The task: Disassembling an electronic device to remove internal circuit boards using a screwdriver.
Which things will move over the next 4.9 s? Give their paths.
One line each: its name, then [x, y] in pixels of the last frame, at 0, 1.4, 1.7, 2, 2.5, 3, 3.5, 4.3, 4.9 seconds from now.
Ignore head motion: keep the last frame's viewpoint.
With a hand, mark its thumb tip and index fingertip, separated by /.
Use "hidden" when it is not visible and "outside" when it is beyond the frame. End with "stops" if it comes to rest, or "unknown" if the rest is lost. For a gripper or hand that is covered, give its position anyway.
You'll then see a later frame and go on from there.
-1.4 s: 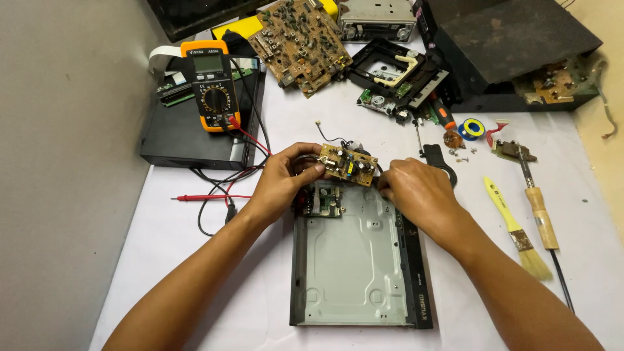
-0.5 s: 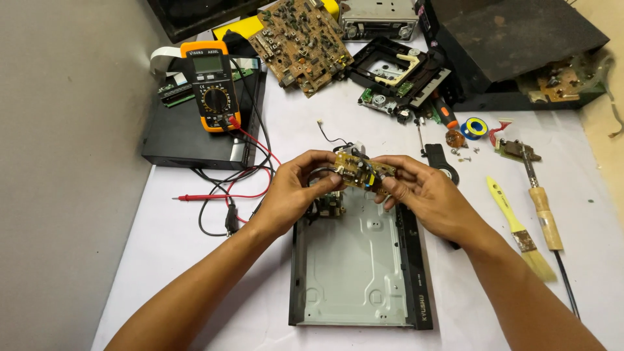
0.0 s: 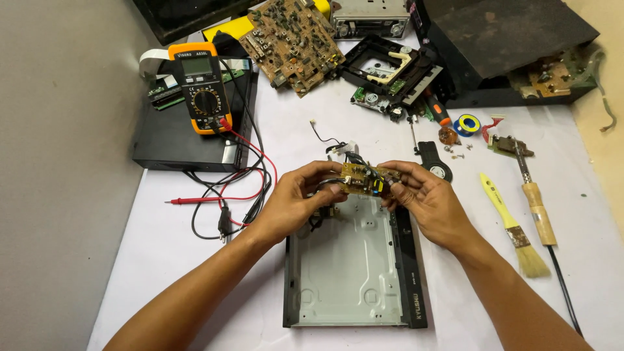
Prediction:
left hand: [343, 189]/[348, 168] [345, 192]/[347, 182] stops
right hand: [394, 184]/[383, 164] [398, 184]/[389, 170] [398, 184]/[389, 171] [397, 186]/[388, 170] [395, 185]/[391, 166] [351, 203]/[347, 198] [350, 201]/[344, 198] [364, 197]/[364, 187] [370, 197]/[367, 197]

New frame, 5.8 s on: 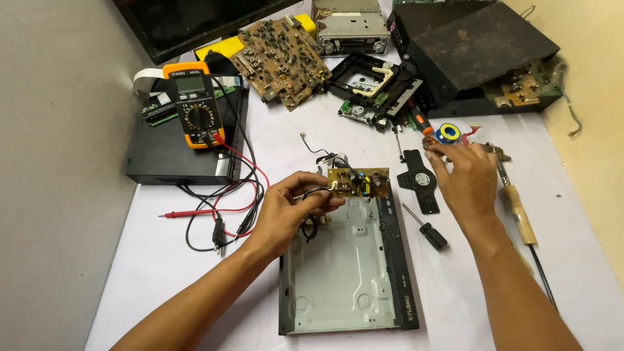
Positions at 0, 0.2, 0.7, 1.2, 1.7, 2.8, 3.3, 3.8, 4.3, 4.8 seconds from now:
tan and green power supply board with black wires: [359, 182] [366, 187] [371, 197] [369, 200] [419, 168] [448, 264] [436, 280] stops
black-handled screwdriver: [428, 231] [428, 231] [428, 231] [428, 231] [428, 231] [428, 231] [426, 227] [422, 193] [343, 189] [328, 184]
left hand: [328, 193]/[329, 182] [332, 197]/[331, 183] [331, 203]/[334, 175] [331, 203]/[337, 190] [298, 187]/[303, 166] [303, 182]/[292, 169] [311, 203]/[319, 199] [299, 263]/[321, 260] [303, 209]/[302, 194] [302, 226]/[302, 199]
right hand: [429, 156]/[434, 150] [423, 173]/[390, 178] [393, 204]/[388, 178] [394, 205]/[388, 182] [442, 183]/[441, 153] [458, 237]/[447, 245] [430, 236]/[429, 222] [430, 204]/[425, 184] [346, 192]/[351, 183] [327, 189]/[337, 182]

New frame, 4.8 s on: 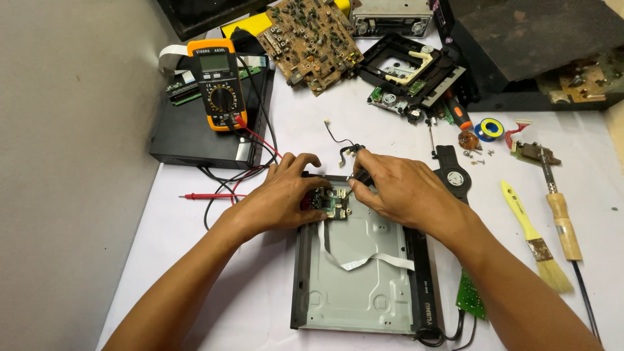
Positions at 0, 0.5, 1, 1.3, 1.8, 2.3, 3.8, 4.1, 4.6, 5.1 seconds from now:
black-handled screwdriver: [360, 180] [357, 180] [328, 179] [327, 178] [332, 181] hidden hidden hidden hidden hidden
left hand: [323, 218]/[324, 189] [325, 219]/[327, 190] [324, 220]/[326, 192] [325, 219]/[326, 191] [320, 190]/[325, 182] [279, 150]/[280, 141] [325, 226]/[329, 192] [325, 224]/[329, 193] [323, 224]/[329, 194] [320, 224]/[326, 193]
right hand: [353, 182]/[364, 175] [344, 181]/[359, 173] [329, 181]/[342, 176] [339, 205]/[338, 180] [341, 186]/[348, 173] [338, 200]/[333, 188] [339, 194]/[338, 180] [340, 193]/[331, 184] [346, 185]/[339, 173] [330, 202]/[329, 181]

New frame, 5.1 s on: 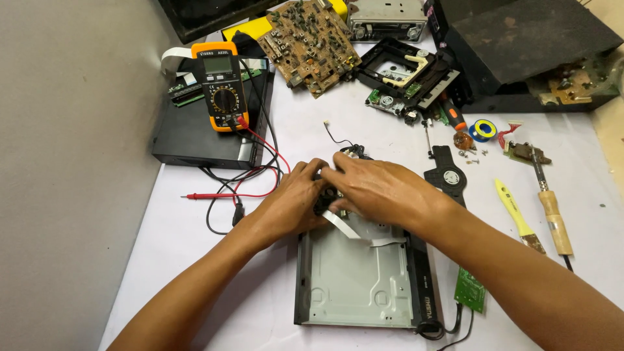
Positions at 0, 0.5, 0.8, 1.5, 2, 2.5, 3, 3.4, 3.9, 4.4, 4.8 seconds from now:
green main board with red jacks and white ribbon cable: [331, 200] [331, 200] [333, 201] [331, 201] [335, 201] [337, 199] [340, 198] [343, 201] [339, 177] [324, 167] [327, 170]
black-handled screwdriver: hidden hidden hidden hidden hidden hidden [389, 184] [376, 203] [397, 200] [363, 194] [351, 197]
left hand: [321, 220]/[327, 191] [327, 222]/[327, 195] [327, 221]/[329, 193] [329, 223]/[331, 191] [329, 220]/[331, 191] [327, 219]/[338, 185] [341, 220]/[350, 182] [349, 223]/[354, 182] [341, 200]/[345, 161] [329, 186]/[337, 151] [331, 188]/[339, 153]
right hand: [332, 198]/[331, 179] [347, 188]/[338, 186] [352, 180]/[335, 177] [337, 196]/[336, 178] [346, 185]/[338, 177] [343, 178]/[354, 168] [377, 191]/[379, 178] [365, 206]/[361, 197] [373, 207]/[364, 196] [357, 202]/[349, 190] [348, 205]/[345, 194]

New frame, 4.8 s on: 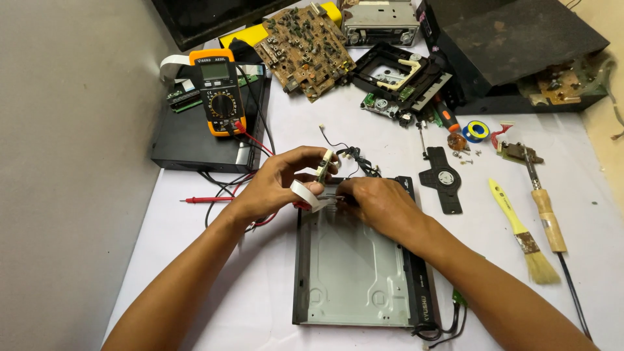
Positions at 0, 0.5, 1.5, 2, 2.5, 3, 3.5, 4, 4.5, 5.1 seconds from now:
green main board with red jacks and white ribbon cable: [322, 173] [341, 196] [352, 215] [350, 210] [341, 186] [345, 176] [333, 162] [273, 114] [278, 122] [307, 146]
black-handled screwdriver: [347, 199] [391, 202] [380, 218] [385, 215] [466, 156] [411, 209] [452, 218] [443, 214] hidden hidden
left hand: [326, 190]/[334, 156] [351, 228]/[342, 189] [353, 242]/[350, 200] [346, 235]/[348, 193] [344, 207]/[350, 159] [345, 203]/[346, 147] [336, 184]/[338, 148] [277, 139]/[273, 98] [284, 150]/[283, 90] [317, 172]/[314, 114]
right hand: [343, 207]/[341, 196] [375, 206]/[369, 206] [356, 215]/[360, 206] [361, 210]/[364, 204] [461, 159]/[468, 149] [406, 216]/[399, 201] [452, 227]/[451, 205] [437, 226]/[450, 210] [393, 235]/[411, 182] [382, 213]/[388, 193]

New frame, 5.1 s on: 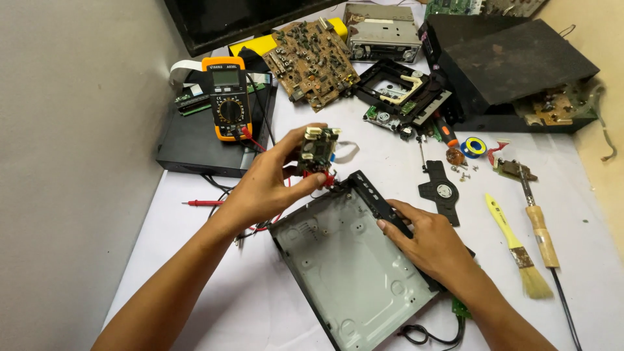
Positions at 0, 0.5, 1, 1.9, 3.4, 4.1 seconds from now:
green main board with red jacks and white ribbon cable: [318, 153] [390, 206] [423, 182] stops
open metal DVD player chassis: [364, 263] [365, 271] [358, 262] [374, 263] [377, 261] [379, 245]
left hand: [326, 179]/[326, 123] [366, 233]/[369, 178] [325, 203]/[334, 178] [318, 199]/[320, 174] [311, 180]/[318, 179] [306, 174]/[311, 173]
right hand: [385, 222]/[390, 203] [400, 211]/[399, 195] [441, 180]/[445, 172] [397, 211]/[385, 195] [394, 212]/[382, 198] [389, 200]/[375, 189]

